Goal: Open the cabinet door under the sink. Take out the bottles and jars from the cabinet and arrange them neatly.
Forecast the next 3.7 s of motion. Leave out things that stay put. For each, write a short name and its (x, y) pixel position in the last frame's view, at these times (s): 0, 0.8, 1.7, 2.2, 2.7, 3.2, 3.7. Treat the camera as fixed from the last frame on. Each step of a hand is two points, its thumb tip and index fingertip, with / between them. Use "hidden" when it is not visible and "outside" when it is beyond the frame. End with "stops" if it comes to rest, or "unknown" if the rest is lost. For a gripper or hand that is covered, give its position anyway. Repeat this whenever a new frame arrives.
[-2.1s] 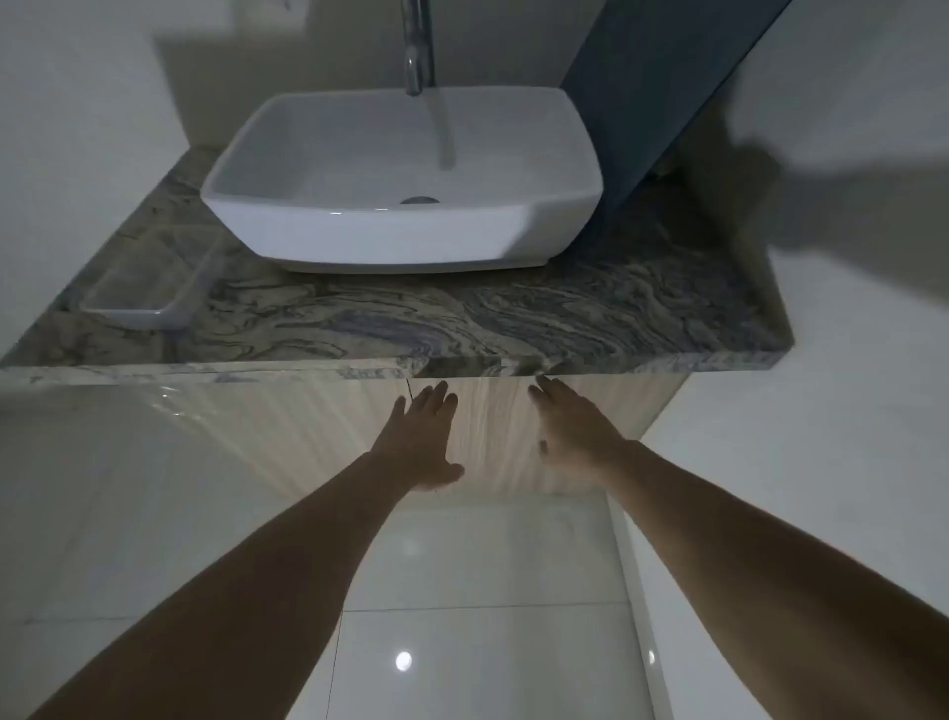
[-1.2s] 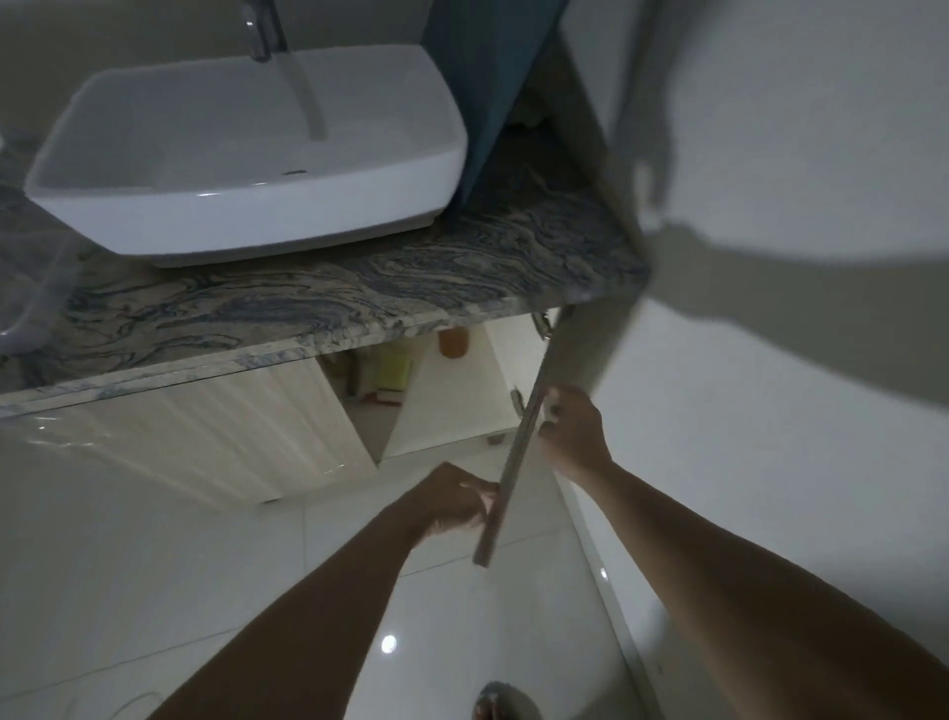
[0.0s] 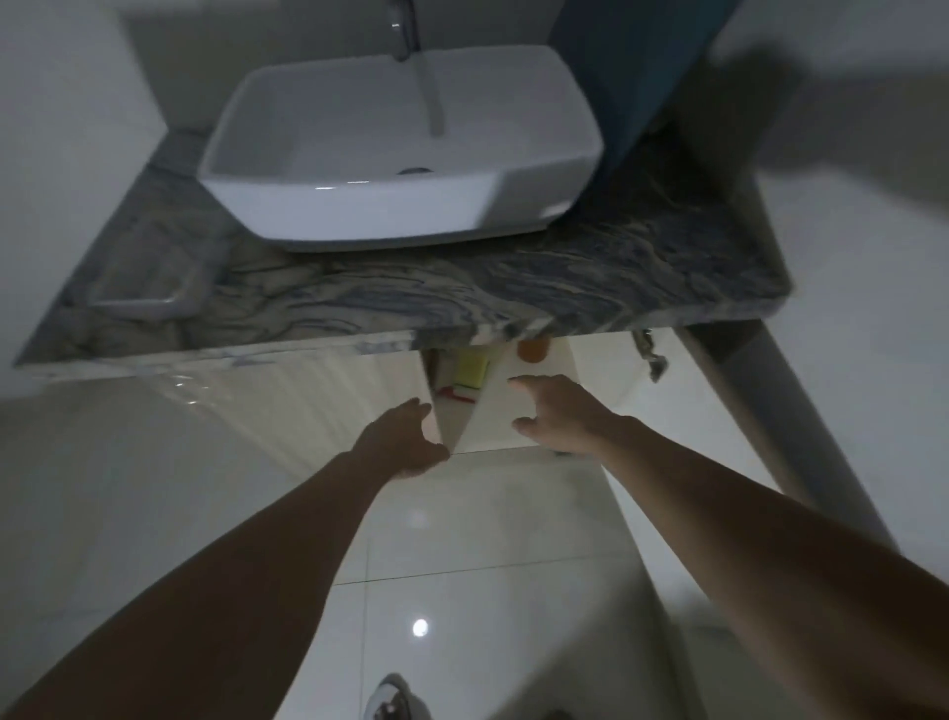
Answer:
light wood cabinet door: (311, 404) (321, 434) (146, 552) (131, 518) (101, 521) (101, 521) hidden
left hand: (448, 445)/(427, 395) (283, 443)/(255, 403) (20, 646)/(3, 682) (95, 550)/(68, 509) (323, 462)/(307, 409) (426, 436)/(416, 394) (473, 400)/(465, 370)
right hand: (516, 419)/(510, 374) (359, 421)/(360, 403) (98, 535)/(49, 511) (168, 498)/(145, 449) (375, 442)/(379, 398) (466, 419)/(473, 387) (508, 394)/(518, 369)

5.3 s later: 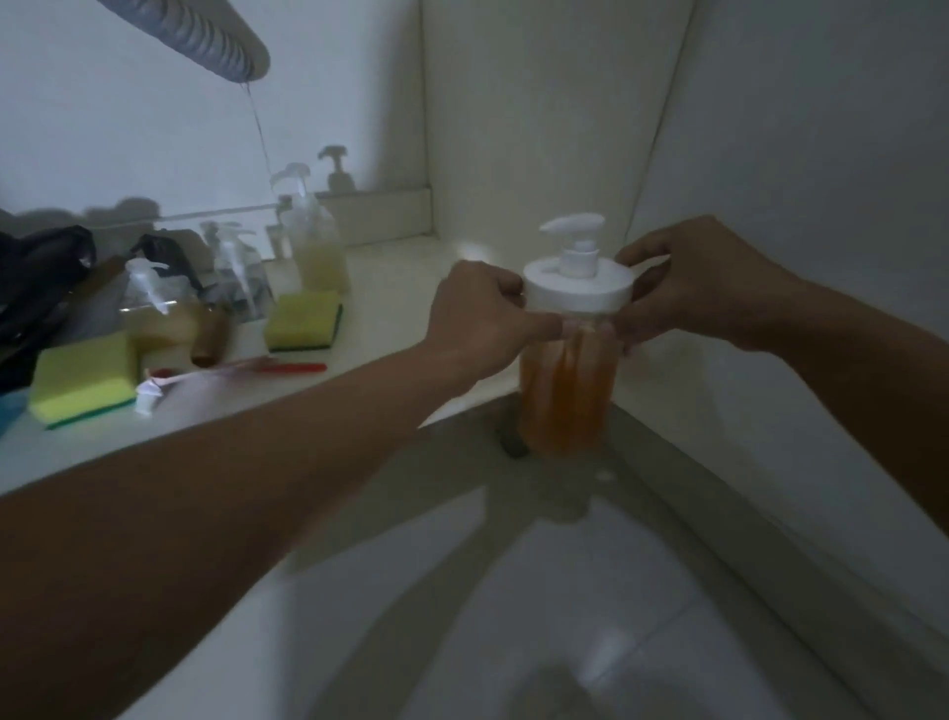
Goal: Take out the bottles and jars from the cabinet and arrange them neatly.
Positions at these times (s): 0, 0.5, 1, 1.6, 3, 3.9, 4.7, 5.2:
amber pump jar with white lid: (571, 356) (583, 467) (574, 468) stops
tall pump bottle of pale soap: (313, 240) (313, 240) (313, 240) (313, 240) (403, 233) (525, 532) (539, 532) (520, 530)
small clear pump bottle: (240, 278) (240, 278) (240, 278) (240, 278) (328, 254) (483, 559) (498, 560) (493, 567)
left hand: (581, 327)/(541, 303) (568, 486)/(569, 448) (572, 485)/(559, 468) (303, 310)/(254, 304) (334, 277)/(321, 237) (461, 567)/(490, 534) (510, 604)/(487, 557) (489, 569)/(466, 505)
right hand: (610, 342)/(614, 284) (595, 477)/(605, 425) (628, 439)/(622, 412) (372, 295)/(378, 268) (421, 245)/(436, 227) (531, 556)/(538, 505) (570, 560)/(565, 523) (566, 484)/(559, 482)

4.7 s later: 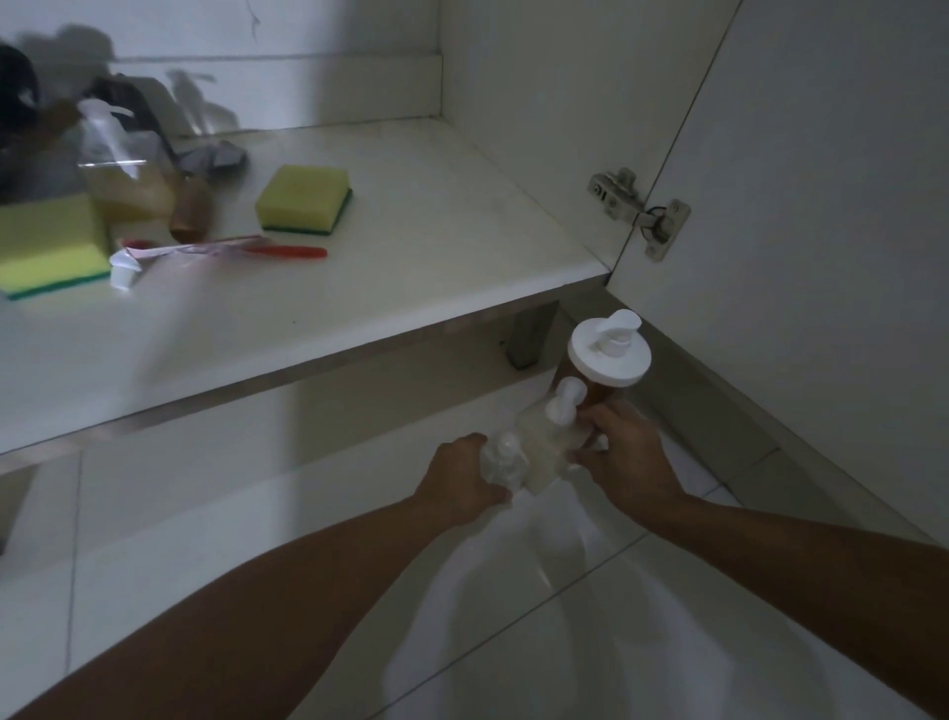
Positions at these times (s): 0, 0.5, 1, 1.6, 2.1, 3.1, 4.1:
blue square pump bottle: outside outside outside outside outside (144, 317) (414, 517)
yellow square pump bottle: (129, 178) (129, 178) (129, 178) (129, 178) (136, 174) (303, 268) (458, 495)
left hand: (514, 502)/(491, 459) (500, 466)/(474, 407) (237, 280)/(221, 251) outside outside (139, 357)/(122, 261) (414, 568)/(392, 507)
right hand: (575, 464)/(574, 429) (585, 388)/(578, 386) (322, 211)/(305, 194) (124, 190)/(144, 167) (137, 195)/(149, 143) (329, 291)/(285, 221) (483, 515)/(438, 450)

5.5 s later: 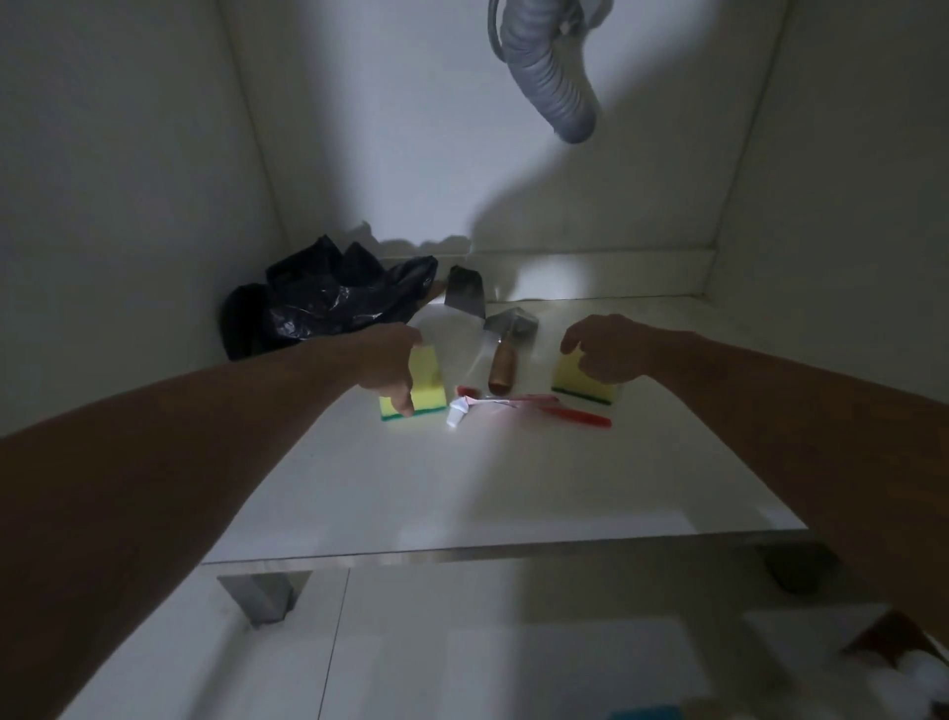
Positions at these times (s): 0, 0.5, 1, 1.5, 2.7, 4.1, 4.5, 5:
yellow sponge with green pad: (415, 383) (413, 385) (436, 356) (518, 544) outside outside stops
yellow sponge with green pad: (587, 376) (605, 381) (625, 368) (646, 512) outside outside stops
red toothbrush: (552, 411) (552, 411) (552, 411) (552, 411) (552, 411) hidden (565, 438) (543, 459)
red and white toothpaste tube: (503, 402) (503, 402) (503, 402) (503, 402) (503, 402) (504, 408) (572, 401) (615, 425)
left hand: (413, 414)/(418, 338) (416, 422)/(422, 351) (439, 408)/(441, 305) (551, 651)/(531, 463) outside/(472, 711) (451, 403)/(444, 378) (489, 407)/(467, 406) (533, 422)/(514, 378)
right hand: (587, 354)/(564, 344) (570, 378)/(591, 363) (595, 373)/(605, 321) (613, 532)/(597, 464) outside/(544, 702) (541, 407)/(529, 404) (603, 400)/(590, 402) (615, 426)/(626, 422)

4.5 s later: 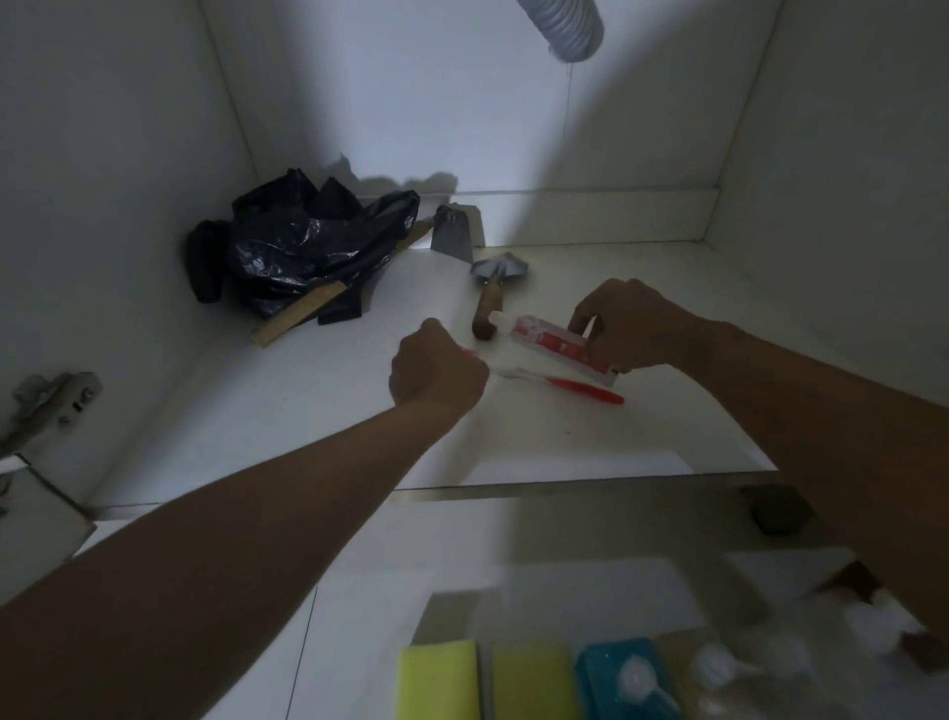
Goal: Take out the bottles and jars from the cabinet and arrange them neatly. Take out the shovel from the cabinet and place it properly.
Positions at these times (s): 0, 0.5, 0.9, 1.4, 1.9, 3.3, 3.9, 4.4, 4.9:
red toothbrush: (549, 382) (522, 403) (463, 424) (286, 650) (353, 598) outside stops
red and white toothpaste tube: (556, 343) (599, 368) (563, 389) (432, 576) (451, 582) outside stops
trowel with wooden handle: (494, 291) (494, 291) (494, 291) (494, 291) (494, 291) (494, 291) (494, 291) (487, 296) (515, 296)
left hand: (469, 349)/(447, 349) (515, 365)/(497, 321) (470, 384)/(461, 397) (299, 618)/(293, 614) (349, 577)/(336, 573) outside (423, 372)/(400, 376) (309, 314)/(296, 301) (327, 324)/(303, 295)
right hand: (588, 342)/(575, 345) (600, 369)/(613, 366) (562, 405)/(566, 384) (423, 548)/(422, 553) (439, 557)/(445, 559) outside (490, 385)/(497, 376) (468, 291)/(465, 283) (502, 286)/(531, 270)

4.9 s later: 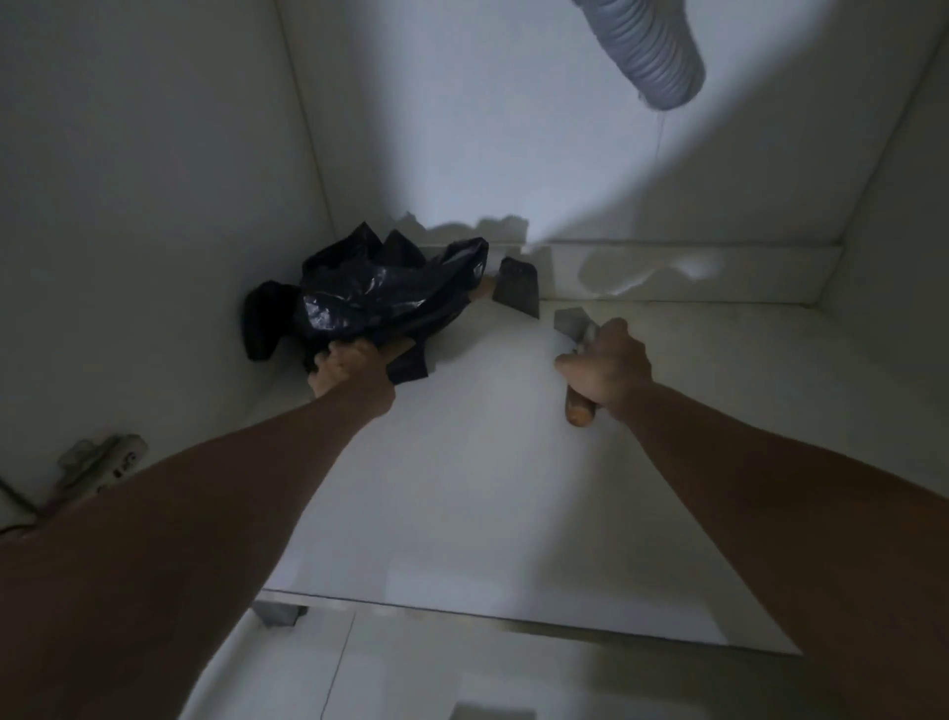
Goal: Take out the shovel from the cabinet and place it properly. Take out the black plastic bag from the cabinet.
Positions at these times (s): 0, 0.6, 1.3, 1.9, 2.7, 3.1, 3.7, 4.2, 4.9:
small hoe with long wooden handle: (430, 327) (501, 347) (412, 387) outside outside outside outside stops
trowel with wooden handle: (580, 365) (619, 379) (619, 415) outside outside outside outside stops
black plastic bag: (371, 300) (371, 300) (371, 300) (371, 300) (371, 300) (371, 300) (371, 300) (378, 343) (416, 348)
left hand: (376, 384)/(356, 351) (533, 372)/(502, 375) (368, 514)/(356, 538) outside outside outside (233, 634)/(232, 610) (335, 413)/(376, 351) (303, 388)/(317, 329)
right hand: (565, 357)/(601, 339) (623, 363)/(652, 346) (585, 449)/(604, 409) outside outside outside (294, 622)/(317, 599) (470, 358)/(511, 343) (539, 363)/(578, 340)

